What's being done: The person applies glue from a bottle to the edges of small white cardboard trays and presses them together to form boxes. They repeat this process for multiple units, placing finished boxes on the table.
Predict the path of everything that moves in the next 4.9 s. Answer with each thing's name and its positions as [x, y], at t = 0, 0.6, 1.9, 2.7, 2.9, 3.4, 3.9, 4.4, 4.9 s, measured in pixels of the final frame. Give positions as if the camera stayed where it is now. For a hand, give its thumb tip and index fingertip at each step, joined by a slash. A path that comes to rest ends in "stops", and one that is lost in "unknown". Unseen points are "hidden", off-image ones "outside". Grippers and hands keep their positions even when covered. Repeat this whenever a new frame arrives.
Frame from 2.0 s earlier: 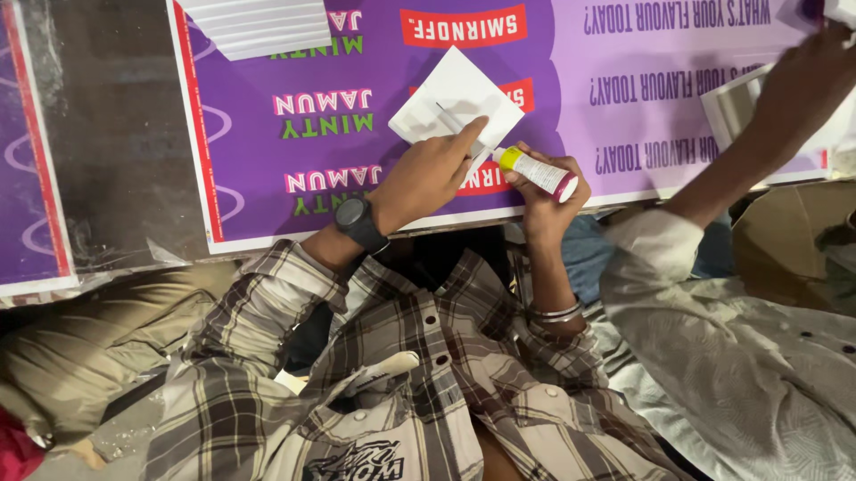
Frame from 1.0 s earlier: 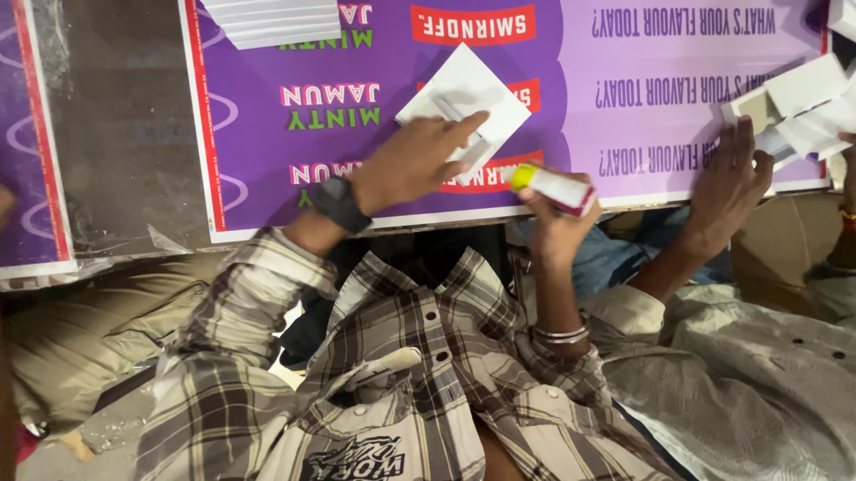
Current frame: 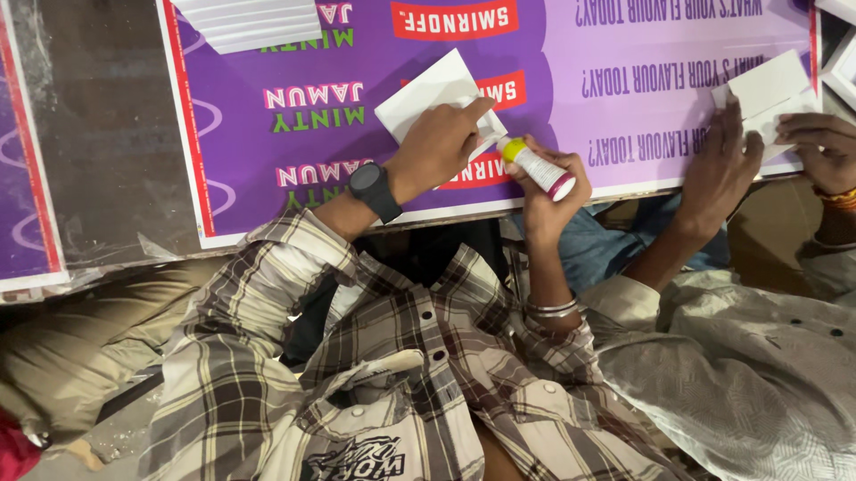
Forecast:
glue bottle with yellow collar: [539, 168] [507, 206] [501, 205] [525, 190] [525, 165] [548, 199] [474, 192] [479, 213] [527, 215]
small white cardboard box: [440, 115] [451, 109] [425, 134] [447, 147] [454, 147] [464, 147] [472, 144] [468, 147] [458, 157]
left hand: [477, 135]/[491, 101] [488, 140]/[500, 98] [467, 152]/[484, 112] [487, 128]/[485, 85] [487, 124]/[486, 87] [502, 121]/[498, 93] [505, 123]/[496, 107] [502, 126]/[492, 108] [492, 136]/[484, 117]
right hand: [507, 162]/[539, 166] [477, 207]/[506, 196] [471, 201]/[500, 201] [494, 184]/[525, 177] [495, 161]/[523, 152] [517, 189]/[545, 185] [447, 191]/[471, 179] [453, 209]/[477, 202] [501, 207]/[525, 207]

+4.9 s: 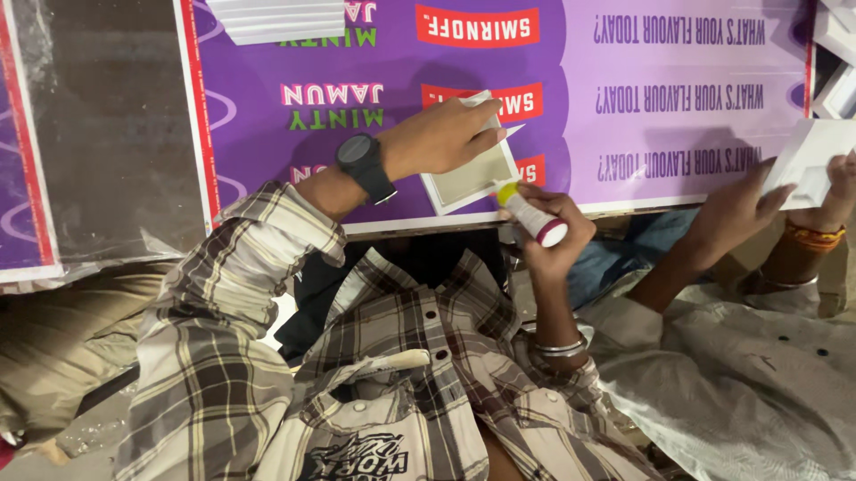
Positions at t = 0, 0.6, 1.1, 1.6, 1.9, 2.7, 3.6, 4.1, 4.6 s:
glue bottle with yellow collar: [532, 215] [487, 193] [596, 205] [615, 198] [630, 205] [579, 129] [565, 132] [554, 130] [564, 132]
small white cardboard box: [465, 155] [443, 150] [441, 148] [452, 137] [403, 139] [387, 150] [68, 130] stops
small white cardboard box: [812, 163] [812, 163] [812, 163] [812, 163] [812, 163] [812, 163] [812, 163] [812, 163] [506, 69]
left hand: [501, 135]/[492, 115] [473, 137]/[466, 119] [467, 203]/[455, 144] [459, 190]/[469, 136] [407, 189]/[427, 128] [421, 198]/[419, 142] [166, 134]/[86, 77] [474, 95]/[485, 24] [459, 121]/[463, 54]
right hand: [506, 207]/[531, 207] [469, 185]/[487, 178] [569, 189]/[602, 191] [583, 184]/[619, 184] [599, 188]/[631, 189] [556, 120]/[583, 120] [539, 124]/[564, 124] [528, 121]/[550, 122] [542, 122]/[566, 127]

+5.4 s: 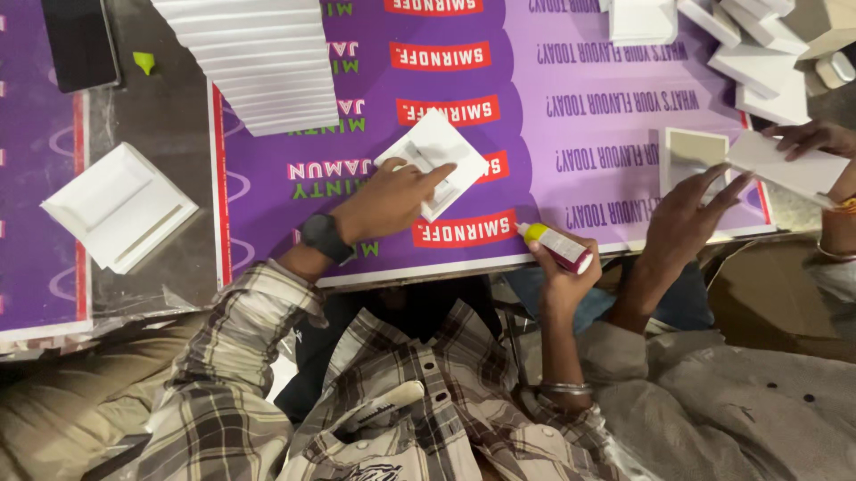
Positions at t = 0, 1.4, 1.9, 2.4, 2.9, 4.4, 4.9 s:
glue bottle with yellow collar: [559, 246] [502, 221] [532, 243] [527, 235] [492, 259] [495, 269] [555, 267]
small white cardboard box: [432, 164] [427, 170] [436, 188] [434, 188] [435, 188] [450, 197] [452, 195]
left hand: [419, 201]/[453, 165] [446, 203]/[455, 171] [480, 213]/[487, 181] [475, 209]/[482, 181] [476, 207]/[484, 179] [479, 217]/[497, 181] [431, 253]/[487, 180]
right hand: [531, 242]/[557, 235] [476, 221]/[502, 217] [504, 238]/[535, 239] [500, 229]/[527, 234] [476, 257]/[498, 257] [473, 260]/[498, 258] [529, 257]/[559, 255]

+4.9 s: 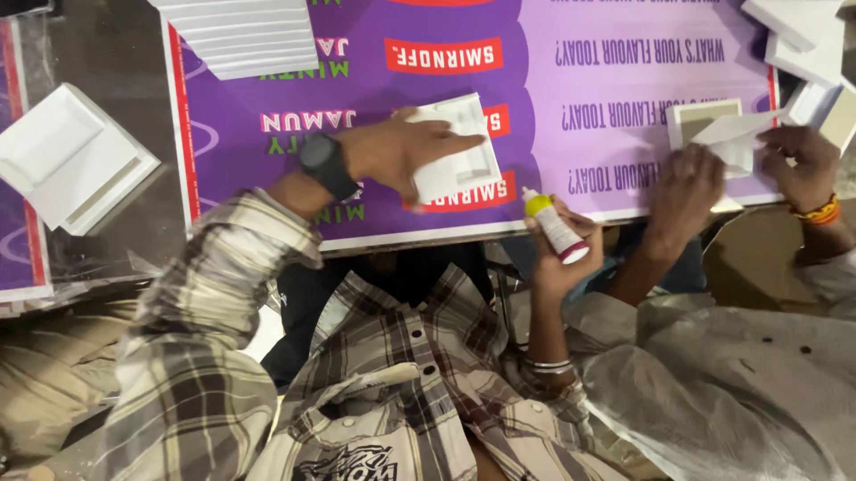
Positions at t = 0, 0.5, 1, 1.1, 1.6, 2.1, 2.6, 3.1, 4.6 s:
glue bottle with yellow collar: [556, 228] [511, 232] [462, 215] [463, 219] [501, 242] [529, 196] [532, 219] [534, 198] [575, 168]
small white cardboard box: [449, 148] [454, 170] [459, 165] [460, 165] [457, 171] [453, 172] [456, 172] [452, 167] [80, 128]
left hand: [425, 211]/[489, 132] [488, 167]/[489, 118] [479, 157]/[479, 122] [481, 158]/[481, 121] [481, 159]/[481, 124] [478, 161]/[478, 128] [480, 163]/[481, 131] [478, 166]/[479, 139] [143, 157]/[86, 104]
right hand: [529, 218]/[561, 216] [480, 229]/[509, 221] [438, 214]/[462, 207] [440, 217]/[466, 213] [474, 237]/[501, 236] [499, 188]/[527, 188] [508, 213]/[532, 219] [507, 192]/[535, 184] [540, 161]/[578, 153]

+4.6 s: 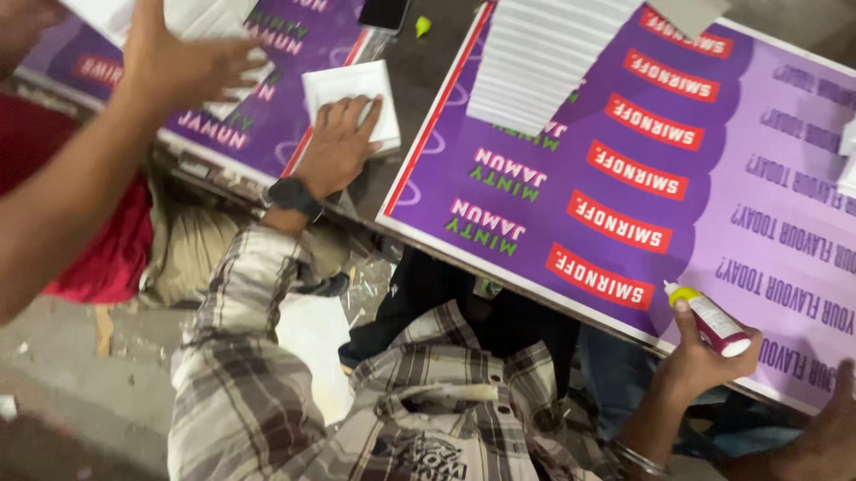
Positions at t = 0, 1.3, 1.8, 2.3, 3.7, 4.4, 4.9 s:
glue bottle with yellow collar: [712, 322] [700, 345] [701, 345] [700, 343] [725, 360] [690, 314] [696, 307]
left hand: [380, 144]/[377, 98] [447, 197]/[450, 156] outside outside [530, 284]/[541, 267] [633, 301]/[631, 293] [618, 294]/[608, 308]
right hand: [678, 300]/[721, 311] [692, 327]/[705, 336] [692, 324]/[706, 338] [690, 320]/[704, 333] [740, 354]/[743, 353] [690, 302]/[694, 302] [684, 296]/[692, 296]

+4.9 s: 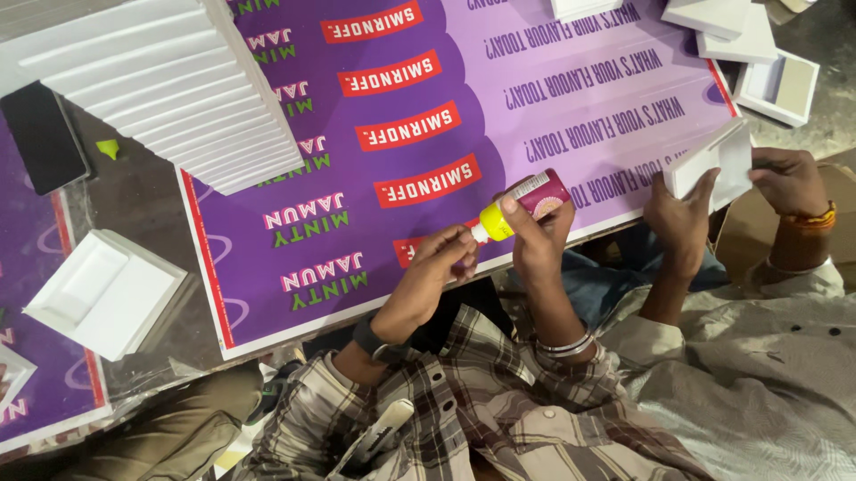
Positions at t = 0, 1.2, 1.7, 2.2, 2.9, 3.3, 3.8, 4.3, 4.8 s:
glue bottle with yellow collar: [523, 204] [543, 195] [547, 192] [582, 183] [566, 166] [537, 173] [540, 189] [538, 182] [560, 179]
left hand: [467, 237]/[469, 254] [476, 227]/[481, 224] [467, 219]/[477, 222] [237, 364]/[248, 363] [217, 358]/[180, 365] [376, 273]/[324, 232] [467, 209]/[419, 151] [460, 208]/[417, 160] [189, 363]/[165, 368]
right hand: [508, 204]/[515, 197] [534, 190]/[538, 183] [547, 182]/[545, 172] [582, 167]/[587, 167] [567, 151]/[573, 150] [540, 163]/[530, 156] [534, 200]/[532, 170] [549, 181]/[537, 164] [577, 177]/[559, 157]

